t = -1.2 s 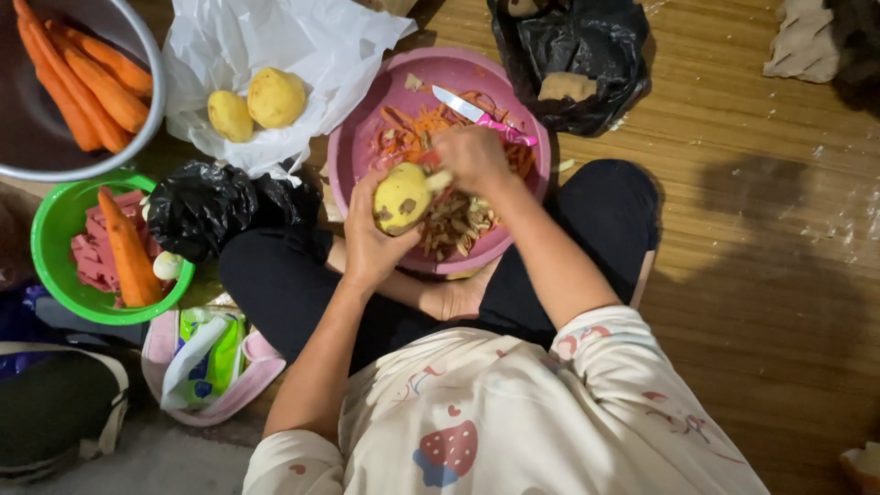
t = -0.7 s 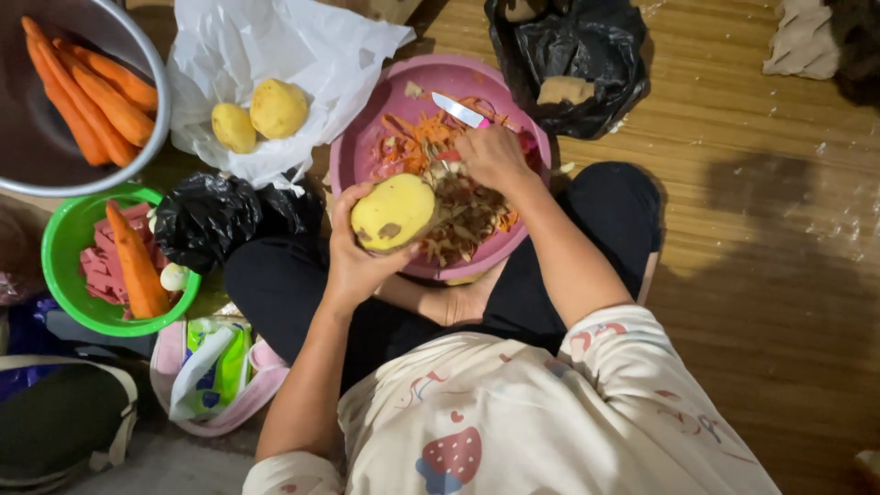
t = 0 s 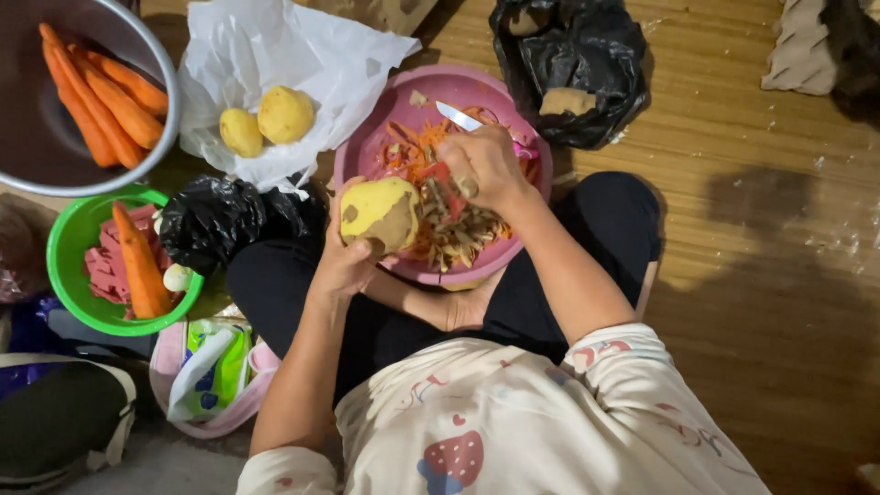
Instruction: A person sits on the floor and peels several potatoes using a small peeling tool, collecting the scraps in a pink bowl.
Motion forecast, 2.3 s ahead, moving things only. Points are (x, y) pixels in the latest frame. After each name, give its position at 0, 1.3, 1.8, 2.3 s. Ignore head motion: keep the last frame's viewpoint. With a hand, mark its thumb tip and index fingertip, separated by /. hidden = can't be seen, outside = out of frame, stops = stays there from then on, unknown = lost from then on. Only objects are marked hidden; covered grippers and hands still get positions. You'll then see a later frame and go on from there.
large partly peeled potato: (380, 214) (415, 202) stops
left hand: (371, 243)/(356, 176) (436, 222)/(411, 172) (430, 228)/(402, 168) (432, 223)/(408, 178)
right hand: (438, 152)/(462, 178) (461, 159)/(472, 177) (435, 158)/(453, 176) (432, 168)/(450, 173)

